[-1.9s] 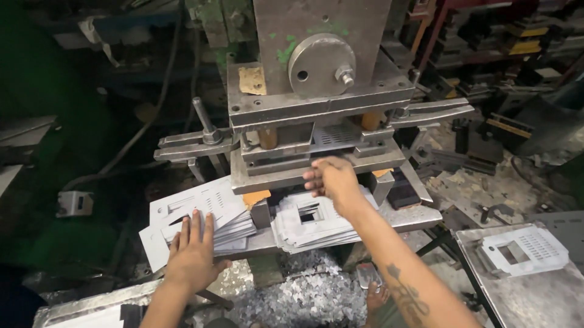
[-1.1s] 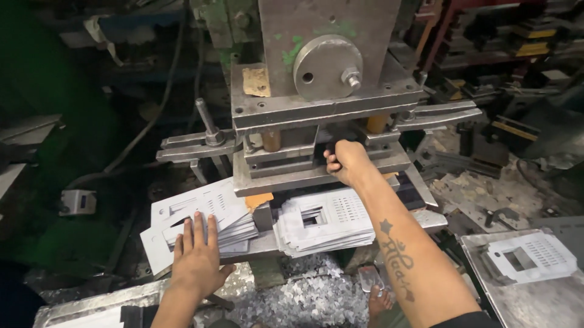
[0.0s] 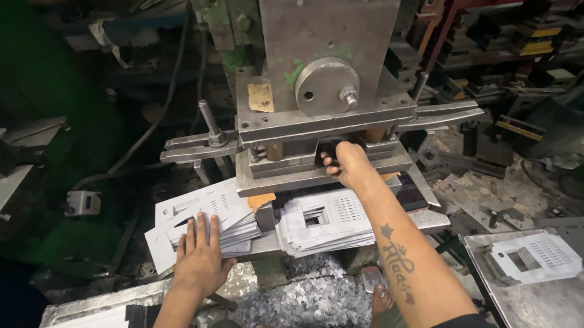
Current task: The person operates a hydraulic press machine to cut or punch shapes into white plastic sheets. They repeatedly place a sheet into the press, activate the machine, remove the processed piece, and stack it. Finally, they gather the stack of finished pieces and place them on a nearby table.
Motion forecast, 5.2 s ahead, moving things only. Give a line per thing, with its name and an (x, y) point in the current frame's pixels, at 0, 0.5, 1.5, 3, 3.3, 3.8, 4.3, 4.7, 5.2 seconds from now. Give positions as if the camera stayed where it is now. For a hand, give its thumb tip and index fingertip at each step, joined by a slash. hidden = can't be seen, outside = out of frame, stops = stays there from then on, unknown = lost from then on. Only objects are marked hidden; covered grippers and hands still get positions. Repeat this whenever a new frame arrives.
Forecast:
white slotted plastic sheet: (332, 144) (333, 183) hidden (334, 215) (334, 215) (334, 215) (334, 215) hidden hidden
white slotted plastic sheet: (203, 218) (199, 220) (334, 207) (339, 137) (338, 136) (339, 135) (335, 144) (328, 183) (333, 214)
white slotted plastic sheet: hidden hidden (204, 209) (204, 209) (204, 209) (204, 209) (204, 209) (204, 209) (202, 224)
left hand: (233, 261)/(211, 215) (221, 248)/(211, 216) (267, 260)/(256, 214) (219, 254)/(196, 215) (220, 253)/(196, 215) (221, 255)/(197, 216) (222, 254)/(196, 215) (211, 252)/(194, 219) (193, 258)/(188, 242)
right hand: (336, 150)/(327, 146) (357, 198)/(352, 202) (357, 219)/(352, 216) (338, 152)/(334, 148) (337, 154)/(331, 149) (335, 151)/(330, 150) (337, 150)/(329, 146) (352, 197)/(348, 200) (344, 238)/(338, 251)

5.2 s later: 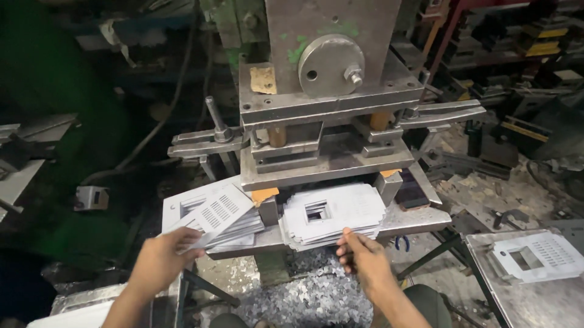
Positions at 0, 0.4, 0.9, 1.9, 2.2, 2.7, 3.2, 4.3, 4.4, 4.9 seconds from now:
white slotted plastic sheet: (208, 217) (204, 215) (258, 268) (343, 135) (345, 134) (342, 133) (340, 141) (336, 209) stops
white slotted plastic sheet: hidden hidden (206, 213) (206, 213) (206, 213) (206, 213) (206, 213) (222, 231) (251, 231) (336, 170)
left hand: (199, 250)/(194, 234) (192, 244)/(190, 229) (241, 317)/(244, 286) (240, 251)/(219, 207) (240, 252)/(219, 208) (243, 252)/(219, 208) (241, 250)/(219, 207) (208, 255)/(232, 222) (240, 257)/(262, 225) (225, 235)/(235, 197)
right hand: (348, 233)/(341, 245) (337, 251)/(331, 263) (283, 282)/(278, 269) (337, 151)/(330, 152) (346, 149)/(339, 145) (343, 151)/(337, 146) (343, 150)/(335, 144) (335, 246)/(324, 256) (316, 246)/(305, 253) (372, 172)/(367, 173)

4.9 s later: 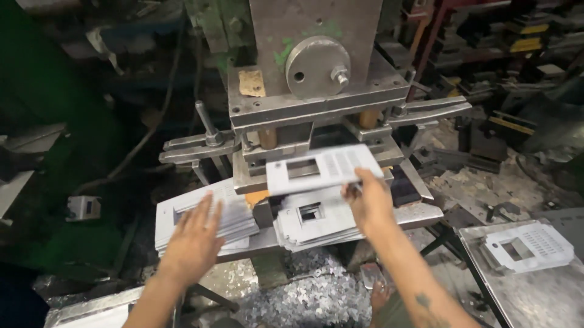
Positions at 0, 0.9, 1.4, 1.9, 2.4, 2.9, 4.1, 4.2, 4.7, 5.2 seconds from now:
white slotted plastic sheet: (324, 169) (328, 132) (329, 135) (329, 133) (326, 137) (326, 208) hidden hidden (322, 206) (322, 206)
white slotted plastic sheet: (200, 207) (200, 207) (200, 207) (200, 207) (200, 207) (200, 207) (286, 224) (315, 194) (312, 146) (325, 145)
left hand: (216, 238)/(224, 200) (223, 254)/(197, 212) (227, 257)/(199, 211) (225, 255)/(199, 211) (223, 255)/(198, 212) (208, 246)/(195, 220) (246, 256)/(235, 228) (232, 232)/(214, 210) (223, 259)/(201, 213) (225, 258)/(201, 213)
right hand: (358, 169)/(354, 170) (333, 144)/(327, 143) (325, 149)/(320, 146) (325, 146)/(320, 143) (328, 147)/(321, 143) (349, 223)/(347, 227) (314, 235)/(307, 235) (338, 205)/(334, 202) (327, 154)/(323, 157) (330, 153)/(329, 157)

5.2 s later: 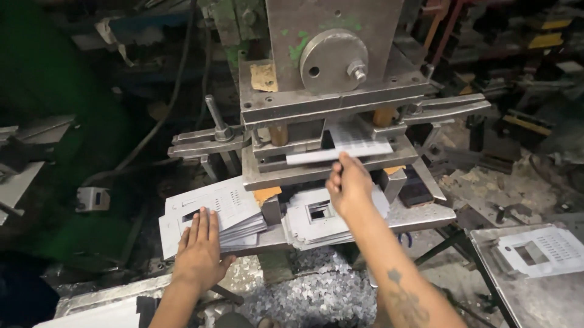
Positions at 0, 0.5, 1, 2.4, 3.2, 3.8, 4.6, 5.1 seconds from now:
white slotted plastic sheet: (339, 146) (340, 133) (340, 132) (338, 207) (335, 214) stops
white slotted plastic sheet: (208, 211) (208, 211) (208, 211) (209, 221) (348, 176) (342, 133) (340, 134) (335, 140)
left hand: (233, 259)/(209, 212) (235, 258)/(208, 212) (235, 259)/(210, 212) (178, 252)/(196, 212) (288, 238)/(265, 189) (246, 253)/(210, 209) (243, 250)/(207, 208) (239, 248)/(206, 208)
right hand: (343, 154)/(342, 158) (343, 145)/(339, 141) (336, 146)/(334, 143) (358, 225)/(354, 232) (361, 181)/(353, 181) (336, 145)/(328, 145) (337, 150)/(331, 144) (337, 141)/(330, 138)

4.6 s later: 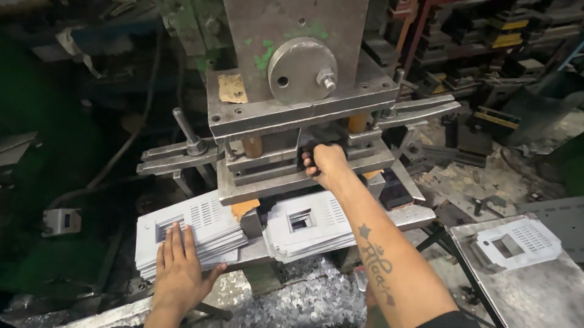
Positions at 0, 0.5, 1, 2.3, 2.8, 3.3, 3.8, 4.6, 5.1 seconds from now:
white slotted plastic sheet: (317, 138) (313, 144) (320, 219) hidden hidden hidden hidden hidden hidden
stack of corner-notched white sheets: (312, 227) (312, 227) (312, 227) (328, 236) (335, 277) (329, 251) (318, 197) (324, 198) (318, 195)
left hand: (224, 264)/(183, 224) (219, 262)/(182, 224) (211, 240)/(195, 225) (311, 207)/(293, 226) (321, 257)/(324, 270) (319, 259)/(306, 244) (316, 220)/(291, 187) (327, 217)/(297, 184) (317, 220)/(277, 198)
right hand: (315, 154)/(308, 149) (314, 145)/(307, 143) (342, 236)/(338, 238) (336, 228)/(320, 229) (349, 279)/(337, 278) unknown

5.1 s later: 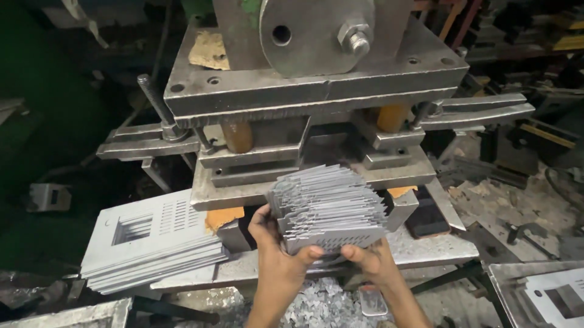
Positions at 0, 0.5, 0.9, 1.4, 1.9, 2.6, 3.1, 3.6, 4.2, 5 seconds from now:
stack of corner-notched white sheets: (327, 212) (329, 206) (324, 204) (326, 201) (324, 209) (321, 205) (324, 203) (323, 209) (325, 203) (327, 208)
left hand: (321, 249)/(272, 206) (316, 245)/(283, 197) (321, 240)/(286, 200) (322, 243)/(294, 205) (325, 256)/(299, 206) (322, 241)/(298, 205) (318, 242)/(281, 203) (317, 244)/(282, 192) (319, 237)/(260, 210) (332, 222)/(269, 171)
right hand: (349, 249)/(343, 221) (347, 240)/(342, 211) (345, 230)/(343, 204) (345, 230)/(339, 205) (347, 244)/(340, 210) (338, 236)/(337, 205) (346, 241)/(338, 215) (345, 242)/(342, 209) (340, 228)/(344, 199) (320, 241)/(381, 182)

